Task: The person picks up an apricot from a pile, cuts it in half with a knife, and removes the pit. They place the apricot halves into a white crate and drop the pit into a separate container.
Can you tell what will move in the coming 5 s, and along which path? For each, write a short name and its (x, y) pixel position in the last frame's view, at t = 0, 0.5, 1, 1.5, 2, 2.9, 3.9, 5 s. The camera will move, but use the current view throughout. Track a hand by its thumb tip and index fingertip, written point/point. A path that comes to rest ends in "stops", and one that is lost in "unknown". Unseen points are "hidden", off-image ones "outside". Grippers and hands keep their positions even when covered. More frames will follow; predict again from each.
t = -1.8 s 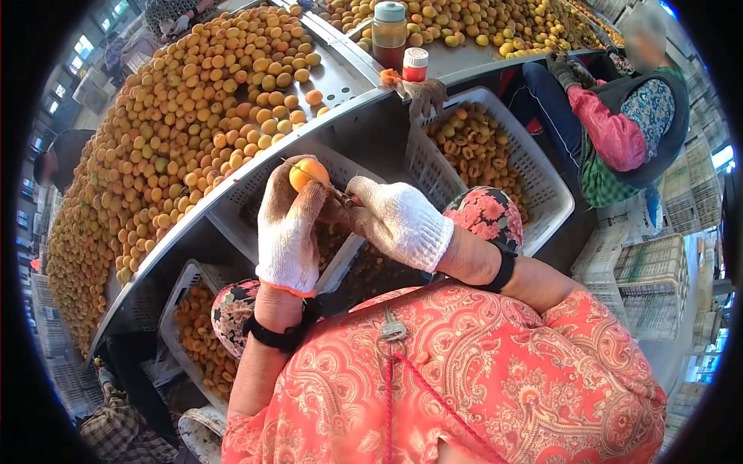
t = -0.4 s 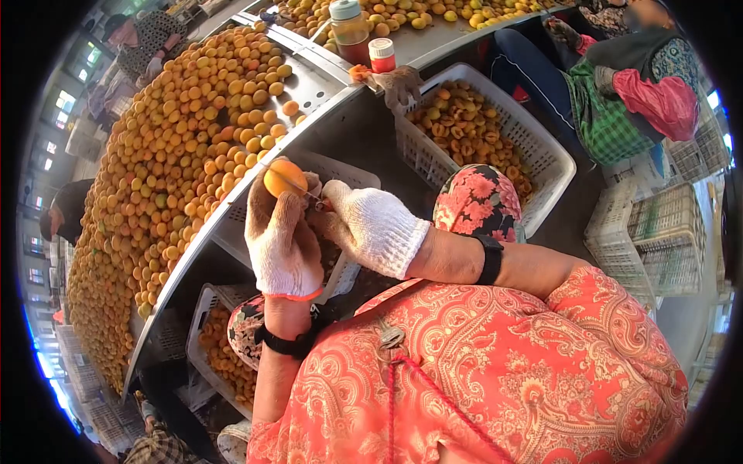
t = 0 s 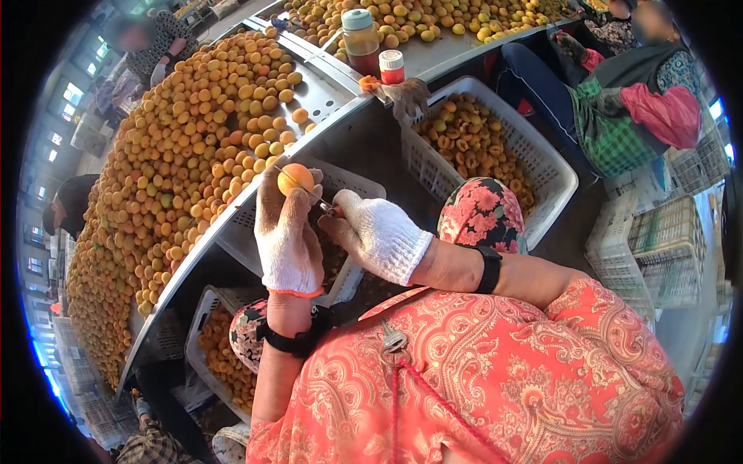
curved knife with red handle: (324, 205) (335, 201) (336, 198) (322, 152) (336, 140) (358, 136) (357, 151) (340, 181)
orange apricot: (295, 181) (313, 187) (303, 193) hidden hidden hidden hidden (305, 170)
left hand: (290, 185)/(293, 166) (306, 187)/(315, 173) (282, 186)/(307, 186) (318, 190)/(326, 183) (329, 169)/(336, 162) (341, 155)/(366, 149) (339, 160)/(370, 168) (310, 173)/(300, 161)
right hand: (327, 225)/(338, 212) (333, 218)/(334, 217) (333, 210)/(343, 206) (317, 167)/(329, 173) (329, 154)/(340, 161) (357, 143)/(361, 151) (363, 160)/(371, 156) (342, 195)/(347, 196)

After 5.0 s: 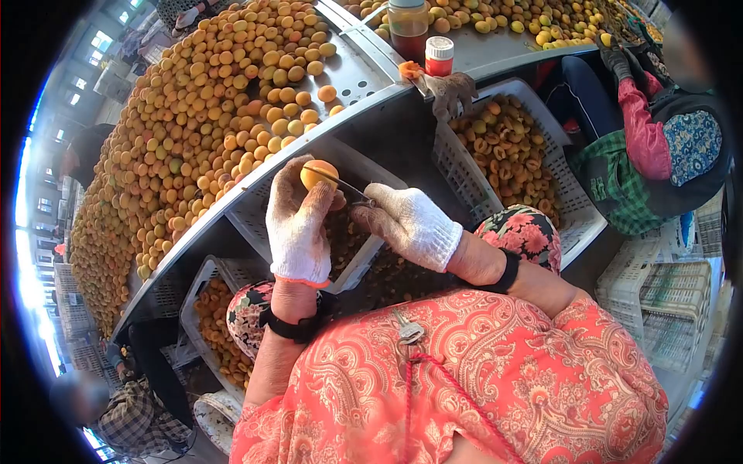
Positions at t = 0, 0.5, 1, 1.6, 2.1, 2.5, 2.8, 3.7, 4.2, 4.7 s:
curved knife with red handle: (360, 196) (360, 201) (359, 202) (465, 193) (465, 219) (423, 224) (373, 256) (215, 331) (196, 343) (188, 358)
orange apricot: (319, 176) (328, 182) (331, 186) (328, 237) (347, 259) (353, 275) hidden hidden (257, 341) (196, 371)
left hand: (325, 184)/(315, 163) (326, 181)/(332, 171) (296, 178)/(330, 173) (302, 235)/(331, 211) (319, 258)/(348, 230) (338, 259)/(351, 252) (323, 233)/(342, 228) (239, 305)/(257, 294) (262, 342)/(252, 319) (210, 389)/(187, 341)
right hand: (359, 216)/(365, 213) (357, 218)/(367, 207) (351, 218)/(350, 207) (382, 221)/(375, 193) (385, 273)/(356, 176) (344, 250)/(352, 236) (300, 272)/(308, 259) (193, 336)/(210, 334) (187, 357)/(197, 357) (201, 383)/(216, 371)

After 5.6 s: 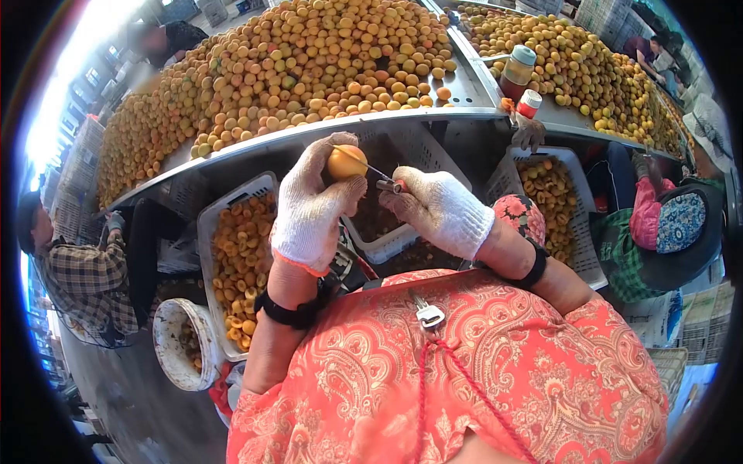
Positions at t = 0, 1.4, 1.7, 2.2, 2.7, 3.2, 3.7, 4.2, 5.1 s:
curved knife with red handle: (387, 180) (399, 176) (396, 179) (399, 169) (393, 169) (412, 168) (426, 118) (447, 110) (381, 124)
orange apricot: (347, 164) (356, 150) (353, 150) (358, 147) (368, 139) (369, 145) (407, 155) (432, 138) (380, 155)
left hand: (360, 183)/(355, 143) (371, 158)/(359, 130) (369, 162)/(356, 127) (373, 162)/(359, 123) (376, 153)/(362, 112) (372, 147)/(367, 116) (410, 162)/(403, 149) (435, 137)/(427, 144) (375, 137)/(383, 160)
right hand: (386, 201)/(399, 199) (393, 195)/(408, 200) (393, 196)/(405, 200) (393, 184)/(406, 192) (397, 192)/(407, 188) (405, 185)/(423, 187) (419, 129)/(417, 147) (438, 117)/(432, 131) (380, 131)/(387, 133)

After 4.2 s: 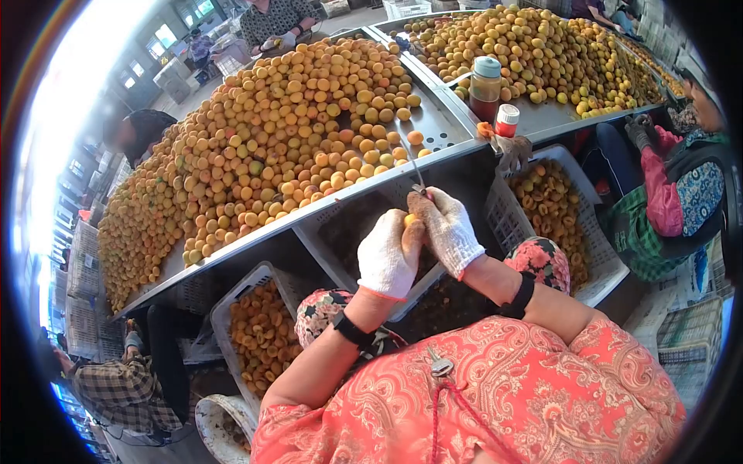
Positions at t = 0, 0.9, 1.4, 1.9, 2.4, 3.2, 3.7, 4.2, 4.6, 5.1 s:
curved knife with red handle: (420, 183) (356, 207) (374, 187) (375, 193) (396, 160) (405, 169) (384, 177) (391, 181) (418, 188) (432, 177)
orange apricot: (412, 222) (364, 243) (367, 236) (373, 226) (363, 229) (370, 233) (366, 239) (382, 240) (396, 239) (373, 264)
left hand: (415, 221)/(409, 228) (354, 222)/(369, 247) (350, 220)/(371, 222) (362, 220)/(376, 209) (369, 234)/(373, 212) (375, 237)/(378, 216) (374, 242)/(379, 226) (388, 250)/(385, 232) (395, 246)/(389, 243) (370, 254)/(377, 256)
right hand: (412, 196)/(410, 211) (357, 216)/(365, 215) (364, 209)/(367, 206) (371, 211)/(375, 214) (369, 175)/(375, 183) (373, 175)/(372, 190) (368, 176)/(385, 209) (374, 179)/(396, 204) (399, 176)/(414, 201) (406, 171)/(425, 202)

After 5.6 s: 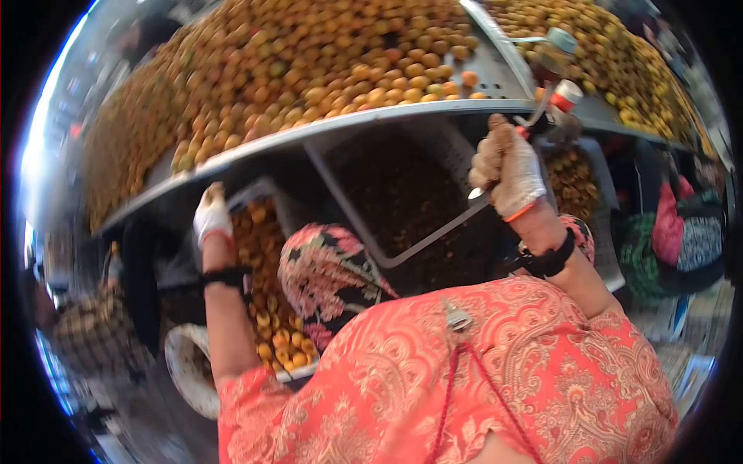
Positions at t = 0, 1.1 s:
curved knife with red handle: (524, 128) (501, 133)
left hand: (218, 180)/(221, 180) (395, 60)/(400, 54)
right hand: (496, 116)/(506, 149) (496, 146)/(494, 149)

